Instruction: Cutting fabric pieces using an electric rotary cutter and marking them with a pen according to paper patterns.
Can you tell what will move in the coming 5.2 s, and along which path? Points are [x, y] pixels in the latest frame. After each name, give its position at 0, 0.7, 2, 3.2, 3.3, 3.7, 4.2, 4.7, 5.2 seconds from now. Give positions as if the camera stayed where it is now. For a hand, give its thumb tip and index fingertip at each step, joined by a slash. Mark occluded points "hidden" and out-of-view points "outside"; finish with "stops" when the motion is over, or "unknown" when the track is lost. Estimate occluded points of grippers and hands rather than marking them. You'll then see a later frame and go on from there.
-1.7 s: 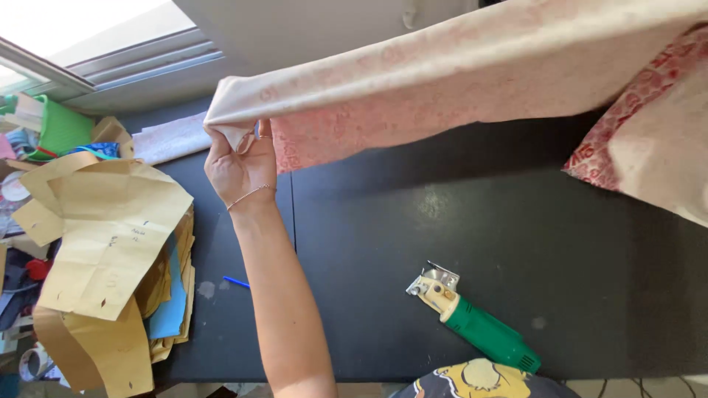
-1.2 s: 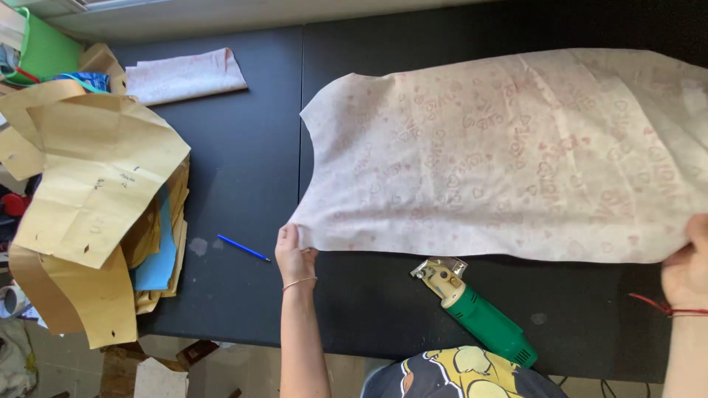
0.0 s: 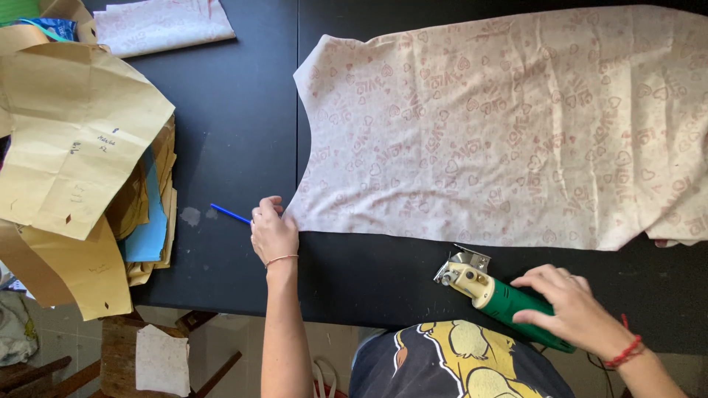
pink heart-print fabric: [509, 133] [225, 177] stops
blue pen: [231, 213] [231, 213] [231, 213] [232, 214] [243, 199] [296, 191] [246, 164] [225, 224] [330, 215]
short wide paper sleeve pattern: [80, 138] [80, 138] [80, 138] [71, 139] [119, 144] [249, 180] [231, 159] [187, 213] [194, 221]
long paper sleeve pattern: [88, 271] [88, 271] [88, 271] [88, 271] [88, 271] [88, 271] [58, 201] [30, 171] outside
left hand: [287, 216]/[279, 201] [400, 144]/[395, 111] [351, 81]/[327, 58] [111, 211]/[95, 190] [142, 229]/[138, 210] [196, 237]/[195, 245] [87, 222]/[81, 205] [43, 208]/[22, 207] outside
right hand: [518, 315]/[514, 282] [462, 169]/[470, 133] [458, 92]/[469, 68] [270, 228]/[269, 217] [279, 224]/[281, 217] [294, 190]/[296, 186] [263, 156]/[241, 130] [241, 219]/[233, 206] [329, 207]/[323, 205]

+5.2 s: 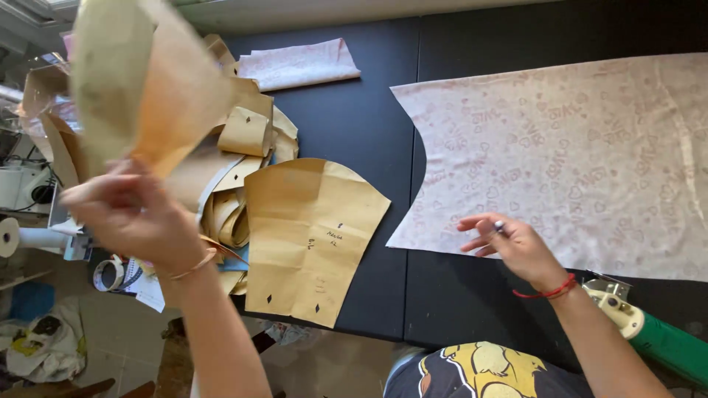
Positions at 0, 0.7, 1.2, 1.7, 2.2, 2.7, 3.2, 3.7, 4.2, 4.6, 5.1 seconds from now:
pink heart-print fabric: [564, 166] [564, 166] [564, 166] [564, 166] [564, 166] [564, 166] [564, 166] [564, 166] outside outside outside
blue pen: [500, 228] outside outside outside outside outside outside outside [677, 250] [698, 245] [690, 253]
long paper sleeve pattern: [149, 88] [669, 43] [631, 199] [612, 130] [586, 176] [569, 170] [568, 170] [565, 165] stops
left hand: [139, 170]/[144, 184] [616, 109]/[625, 90] [666, 219]/[689, 214] [704, 218]/outside [462, 194]/[451, 186] [440, 168]/[434, 172] [441, 167]/[435, 168] [532, 202]/[526, 206] [566, 241]/[551, 237] [564, 246]/[557, 239] [526, 251]/[520, 249]
right hand: [480, 225]/[462, 224] outside outside outside [693, 204]/outside [687, 203]/outside [688, 202]/[707, 191] [675, 209]/[704, 210] [655, 284]/[661, 258] [674, 258]/[675, 250] [662, 275]/[670, 265]

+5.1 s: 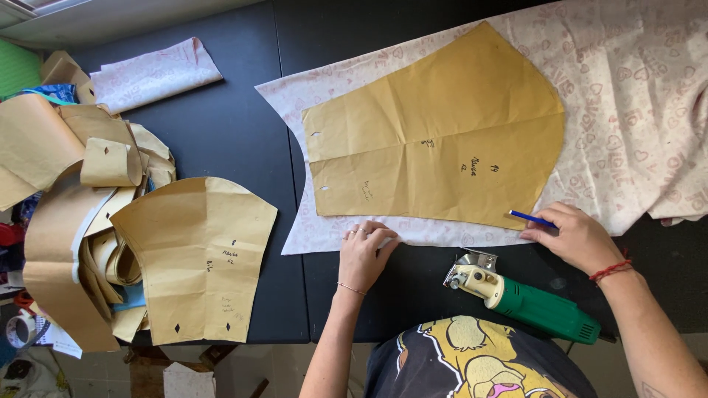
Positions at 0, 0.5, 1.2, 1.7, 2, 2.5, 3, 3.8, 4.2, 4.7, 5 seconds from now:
blue pen: [533, 219] [543, 204] [533, 209] [506, 174] [327, 160] [302, 152] [291, 77] [448, 34] outside [533, 25] [578, 110]
left hand: [396, 238]/[391, 237] [362, 234]/[355, 233] [329, 229]/[313, 232] [383, 194]/[364, 174] [376, 179]/[350, 161] [373, 183]/[354, 167] [378, 181]/[344, 153] [382, 174]/[351, 148] [415, 148]/[421, 135] [510, 113]/[515, 92] [518, 128]/[524, 108]
right hand: [525, 236]/[533, 225] [520, 223]/[534, 221] [518, 226]/[528, 222] [497, 165]/[490, 183] [326, 174]/[322, 168] [306, 169]/[302, 164] [299, 93]/[300, 89] [441, 45]/[444, 42] [504, 2]/[506, 2] [524, 29]/[519, 28] [570, 106]/[568, 96]

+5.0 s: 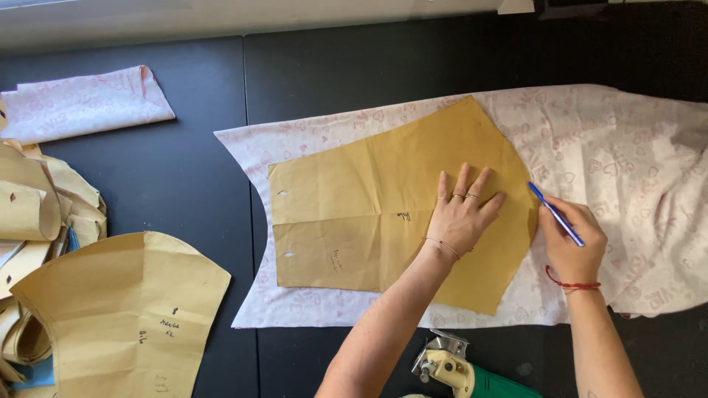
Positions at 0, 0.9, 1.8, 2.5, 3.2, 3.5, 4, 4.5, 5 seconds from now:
blue pen: [555, 213] [556, 242] [394, 308] [388, 305] [598, 318] [562, 314] stops
long paper sleeve pattern: [412, 210] [412, 210] [412, 210] [412, 210] [415, 206] [417, 235] outside outside outside
left hand: [493, 211]/[500, 193] [487, 279]/[526, 208] [320, 258]/[323, 258] [286, 270]/[293, 263] [287, 257]/[269, 243] [309, 266]/[311, 249] outside unknown
right hand: [546, 204]/[545, 195] [546, 240]/[548, 225] [382, 302]/[375, 299] [380, 302]/[374, 302] [585, 284]/[589, 315] [554, 291]/[575, 280] [484, 339]/[490, 294] outside outside

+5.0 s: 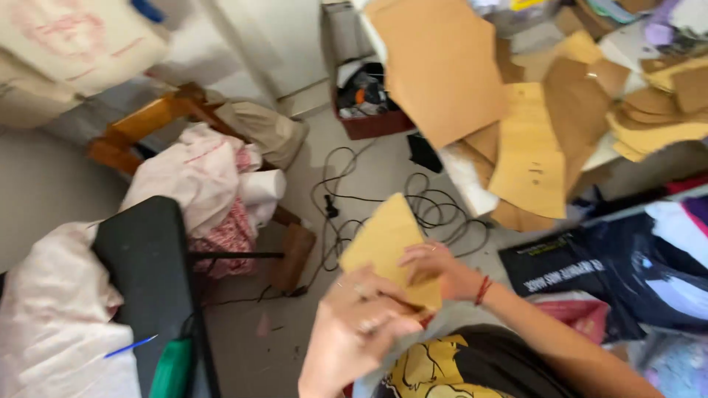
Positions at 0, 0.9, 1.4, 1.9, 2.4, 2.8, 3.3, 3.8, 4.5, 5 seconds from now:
green electric rotary cutter: [171, 370] [171, 370] [171, 370] [184, 374] [172, 392] [167, 396] outside [112, 397] [74, 382] [45, 379]
long paper sleeve pattern: [389, 252] [507, 185] hidden hidden hidden hidden hidden hidden hidden hidden
left hand: [411, 310]/[405, 318] [309, 320]/[301, 291] outside outside outside outside outside outside outside outside
right hand: [414, 293]/[404, 283] [421, 212]/[417, 195] outside outside/[165, 390] outside outside outside outside outside outside

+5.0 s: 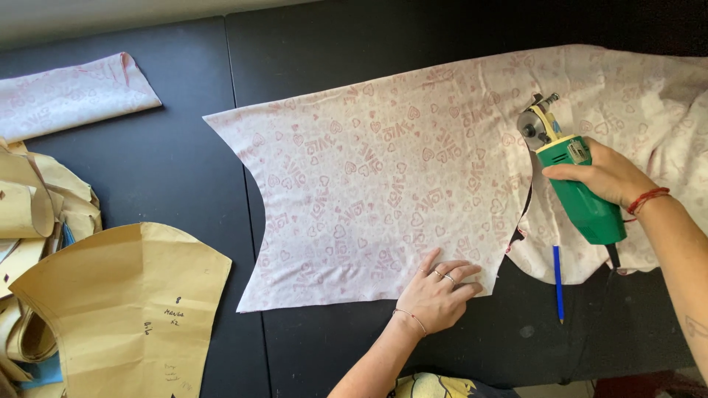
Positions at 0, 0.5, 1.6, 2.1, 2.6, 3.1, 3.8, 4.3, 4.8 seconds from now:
green electric rotary cutter: [571, 175] [541, 110] [588, 319] [553, 297] [516, 283] [458, 271] [377, 273] [290, 280] [278, 355]
left hand: [465, 293]/[477, 288] [465, 289]/[476, 284] [434, 329]/[448, 310] [443, 335]/[453, 306] [441, 333]/[450, 303] [436, 332]/[445, 306] [281, 309]/[279, 316] [264, 312]/[267, 322] [234, 301]/[225, 289]
right hand: [545, 170]/[556, 159] [518, 115]/[523, 101] [590, 344]/[572, 298] [559, 324]/[539, 274] [523, 309]/[503, 265] [471, 299]/[451, 261] [386, 296]/[380, 267] [300, 301]/[301, 274] [254, 351]/[295, 324]

